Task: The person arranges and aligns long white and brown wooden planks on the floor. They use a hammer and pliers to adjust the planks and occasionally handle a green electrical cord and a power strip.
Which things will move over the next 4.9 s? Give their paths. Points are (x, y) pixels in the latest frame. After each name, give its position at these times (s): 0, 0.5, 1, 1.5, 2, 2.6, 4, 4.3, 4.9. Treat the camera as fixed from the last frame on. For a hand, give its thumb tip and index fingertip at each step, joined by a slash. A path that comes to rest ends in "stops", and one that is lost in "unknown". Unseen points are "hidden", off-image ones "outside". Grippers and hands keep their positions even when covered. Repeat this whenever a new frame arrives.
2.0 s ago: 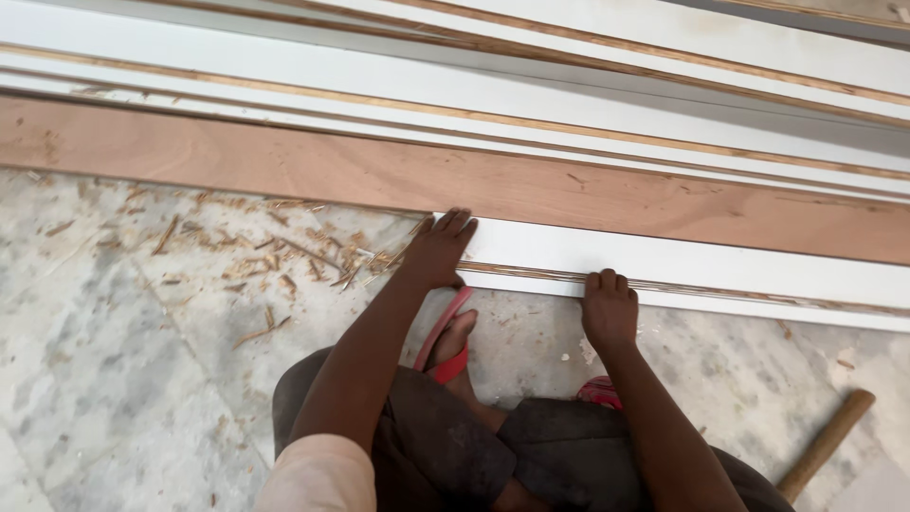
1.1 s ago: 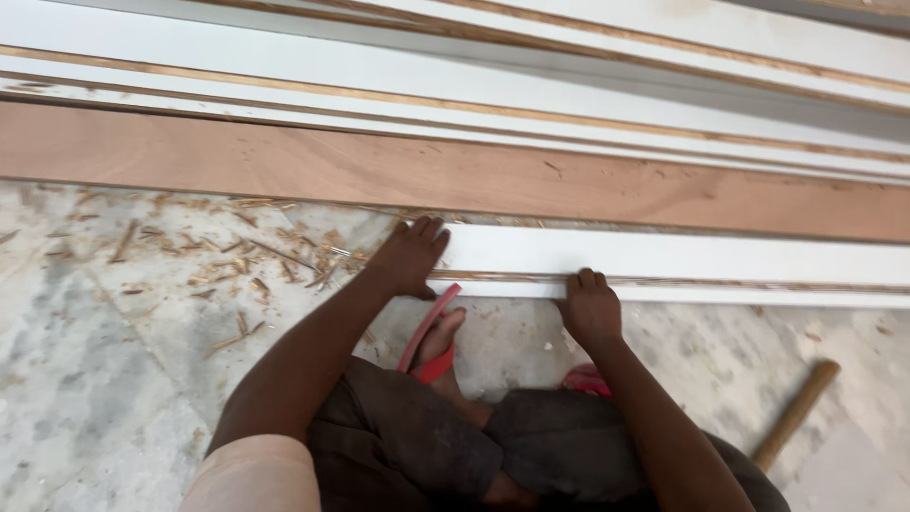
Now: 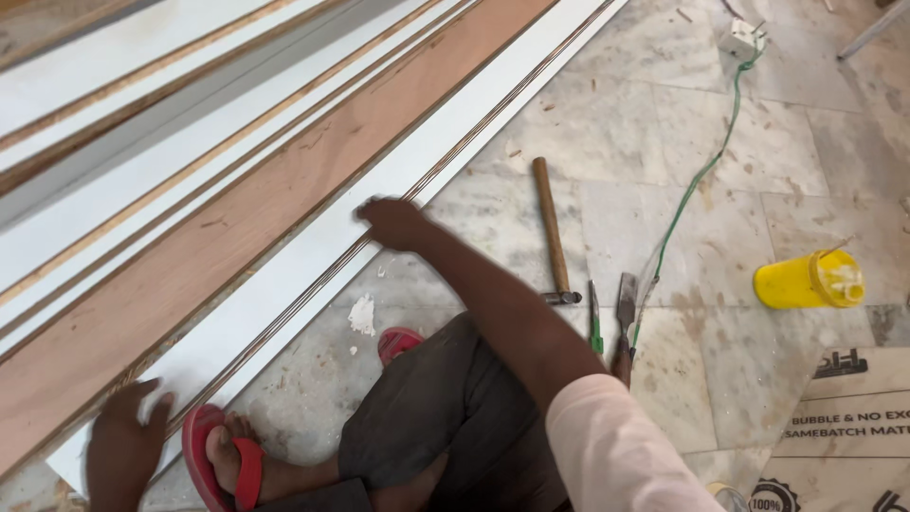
wooden-handled hammer: (553, 235) (551, 230) (420, 221) (351, 294) (351, 294) (351, 294) (351, 294) (345, 304) (342, 321)
green chisel with pale handle: (596, 327) (596, 327) (596, 327) (596, 327) (576, 296) (273, 314) (275, 351) (292, 338) (292, 338)
left hand: (169, 397)/(154, 385) (252, 395)/(239, 383) (266, 376)/(247, 357) (341, 313)/(342, 299) (487, 253)/(476, 245) (318, 309)/(309, 293) (308, 383)/(277, 367) (320, 413)/(297, 397) (244, 373)/(210, 362)
right hand: (362, 241)/(359, 218) (552, 250)/(560, 243) (435, 226)/(442, 213) (455, 226)/(460, 213) (555, 287)/(560, 283) (283, 250)/(277, 243) (318, 356)/(296, 340) (331, 326)/(341, 317) (372, 302)/(366, 287)

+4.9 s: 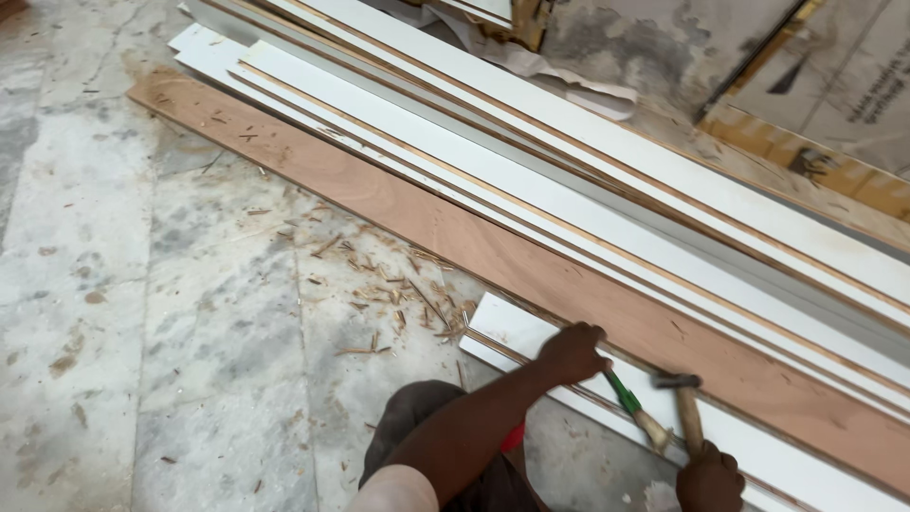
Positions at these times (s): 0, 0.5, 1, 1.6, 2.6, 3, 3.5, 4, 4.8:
wooden-handled hammer: (692, 434) (658, 381) stops
white plank with tan groove: (654, 168) (654, 168) (608, 168) (593, 155) (590, 163) (589, 162) (590, 164) (609, 169) (636, 185)
left hand: (610, 366)/(601, 337) (631, 346)/(622, 319) (631, 313)/(618, 302) (613, 298)/(601, 291) (594, 278)/(569, 255) (579, 250)/(539, 218) (561, 230)/(515, 202) (560, 243)/(523, 214) (540, 252)/(526, 244)
right hand: (692, 451)/(699, 439) (661, 255)/(684, 217) (677, 212)/(680, 205) (667, 222)/(668, 218) (661, 227)/(664, 219) (658, 235)/(660, 221) (662, 228)/(663, 216) (673, 229)/(673, 221) (672, 221)/(672, 213)

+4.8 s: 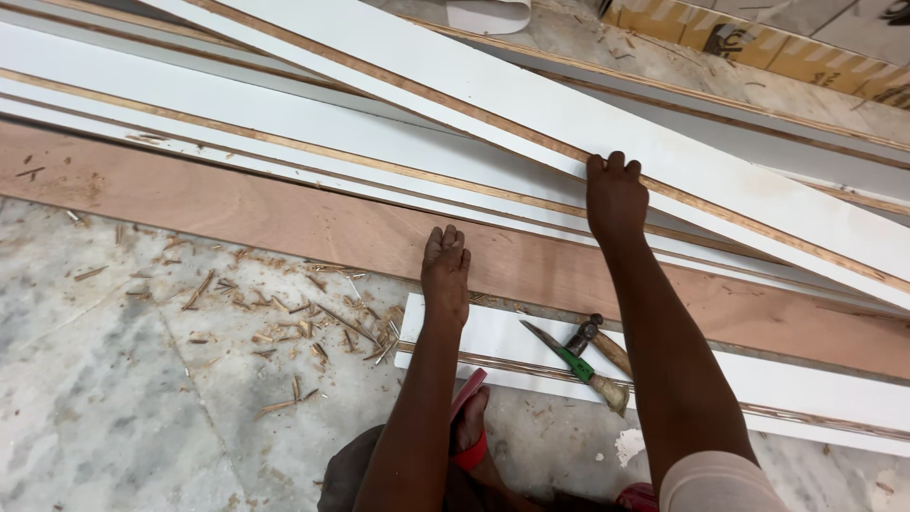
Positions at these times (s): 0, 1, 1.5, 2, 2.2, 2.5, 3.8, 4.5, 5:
white plank with rough scored groove: (768, 402) (768, 402) (768, 402) (768, 402) (768, 402) (768, 402) (782, 400) (779, 395) (802, 403)
wooden-handled hammer: (614, 353) (614, 353) (614, 353) (614, 353) (614, 353) (625, 363) (655, 387) (668, 374) (664, 365)
green chisel with pale handle: (579, 367) (579, 367) (579, 367) (579, 367) (579, 367) (586, 362) (638, 383) stops
white plank with tan groove: (555, 125) (587, 139) (598, 134) (622, 130) (678, 149) stops
left hand: (456, 247)/(439, 231) (550, 320)/(541, 307) (558, 324)/(550, 301) (545, 310)/(535, 282) (534, 308)/(524, 283) (565, 368)/(578, 358) (446, 315)/(420, 319) (491, 340)/(478, 316) (525, 354)/(527, 323)
right hand: (604, 177)/(603, 168) (606, 182)/(603, 165) (606, 164)/(605, 148) (643, 175)/(635, 150) (628, 272)/(640, 248) (627, 388)/(644, 365) (638, 394)/(633, 368) (653, 392)/(654, 367) (647, 387)/(645, 366)

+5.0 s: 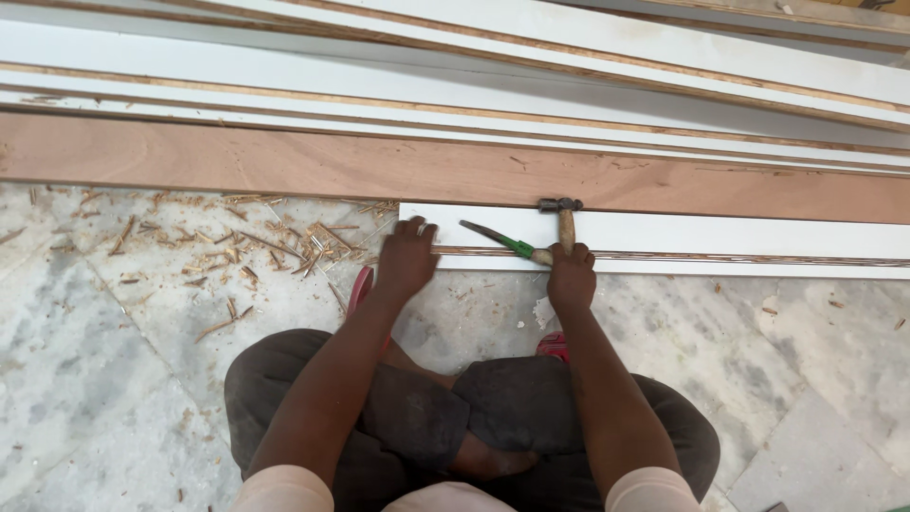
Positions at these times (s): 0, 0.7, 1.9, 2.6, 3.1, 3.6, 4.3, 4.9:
white plank with rough scored groove: (682, 245) (778, 229) (798, 234) (682, 256) (510, 191) stops
wooden-handled hammer: (567, 242) (538, 234) (541, 257) stops
green chisel with pale handle: (520, 249) (508, 243) (495, 288) stops
long brown plank: (441, 169) (441, 169) (441, 169) (441, 169) (379, 192) (373, 198) (344, 189) (351, 206)
left hand: (437, 257)/(434, 228) (490, 257)/(500, 239) (477, 276)/(452, 217) (471, 254)/(445, 218) (373, 231)/(358, 172) (356, 245)/(339, 170) (243, 168)/(208, 144) (245, 175)/(213, 147)
right hand: (559, 266)/(554, 248) (546, 257)/(543, 221) (562, 275)/(568, 243) (568, 280)/(566, 260) (528, 238)/(543, 216) (481, 224)/(499, 175) (474, 213)/(484, 176) (424, 213)/(432, 161)

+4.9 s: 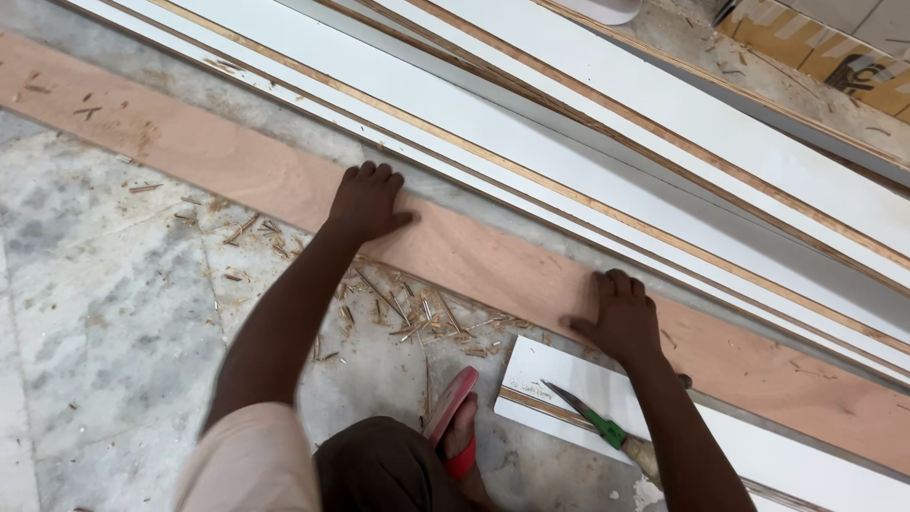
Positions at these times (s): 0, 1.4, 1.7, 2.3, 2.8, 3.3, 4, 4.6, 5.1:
long brown plank: (483, 265) (500, 274) (506, 253) (488, 243) (483, 271) (495, 256) (581, 236) stops
white plank with tan groove: (569, 182) (569, 182) (569, 182) (569, 182) (569, 182) (569, 182) (597, 195) (574, 277) (536, 294)
plain white plank: (547, 198) (547, 198) (547, 198) (547, 198) (547, 198) (547, 198) (547, 198) (547, 198) (586, 197)
left hand: (411, 220)/(395, 182) (446, 298)/(484, 230) (462, 262)/(467, 223) (442, 237)/(450, 214) (421, 275)/(439, 256) (454, 276)/(459, 218) (497, 214)/(496, 178) (459, 269)/(456, 248) (514, 210)/(529, 150)
right hand: (568, 327)/(600, 275) (542, 333)/(570, 270) (569, 301)/(574, 269) (558, 287)/(582, 279) (565, 332)/(557, 302) (578, 302)/(593, 269) (672, 282)/(689, 264) (645, 346)/(651, 337) (645, 268)/(667, 213)

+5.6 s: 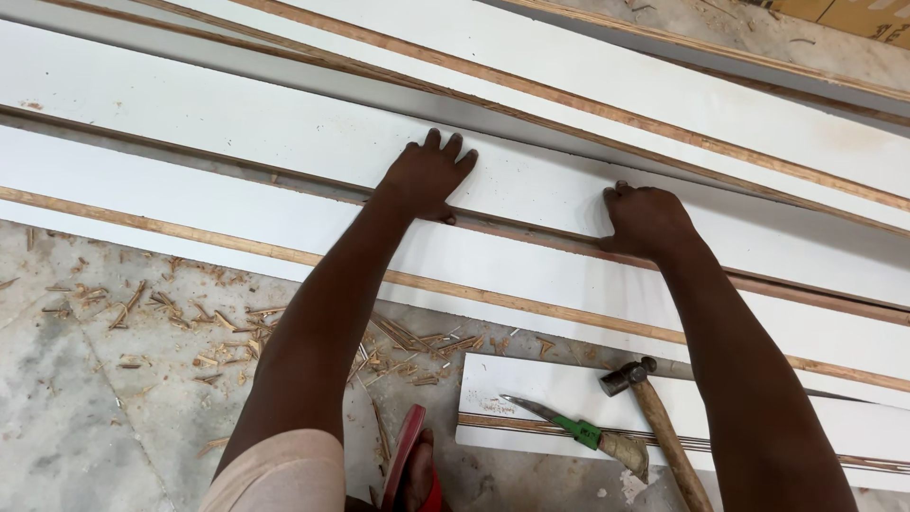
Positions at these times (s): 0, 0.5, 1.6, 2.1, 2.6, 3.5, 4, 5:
white plank with tan groove: (512, 280) (512, 280) (512, 280) (512, 280) (512, 280) (513, 304) (532, 295) (542, 301)
plain white plank: (526, 188) (538, 173) (452, 292) (435, 295) (448, 296) (559, 206) stops
left hand: (446, 223)/(466, 153) (448, 158)/(443, 156) (428, 328)/(440, 299) (427, 354)/(432, 305) (411, 367)/(424, 256) (437, 295)/(416, 245) (430, 324)/(435, 247) (433, 323)/(460, 250)
right hand: (603, 247)/(617, 197) (622, 209)/(630, 186) (616, 367)/(617, 334) (597, 383)/(610, 351) (603, 386)/(612, 283) (641, 331)/(664, 296) (580, 362)/(615, 282) (644, 215)/(669, 156)

